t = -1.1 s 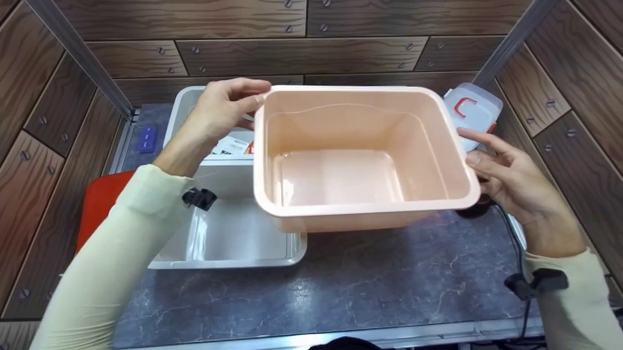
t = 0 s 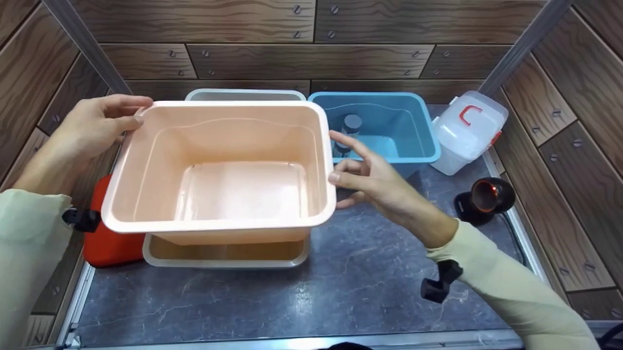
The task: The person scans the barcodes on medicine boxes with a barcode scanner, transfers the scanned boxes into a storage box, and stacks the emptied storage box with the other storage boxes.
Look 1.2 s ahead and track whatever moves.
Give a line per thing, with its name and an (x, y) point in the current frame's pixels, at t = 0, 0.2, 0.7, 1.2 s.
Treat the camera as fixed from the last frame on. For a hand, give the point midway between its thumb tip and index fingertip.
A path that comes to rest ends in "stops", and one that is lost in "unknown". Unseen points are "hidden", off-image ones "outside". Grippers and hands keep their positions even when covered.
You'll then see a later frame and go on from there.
peach plastic storage box: (224, 170) (213, 176) (218, 200) (226, 210)
left hand: (166, 117) (158, 124) (163, 152) (176, 168)
right hand: (340, 160) (329, 165) (319, 191) (318, 204)

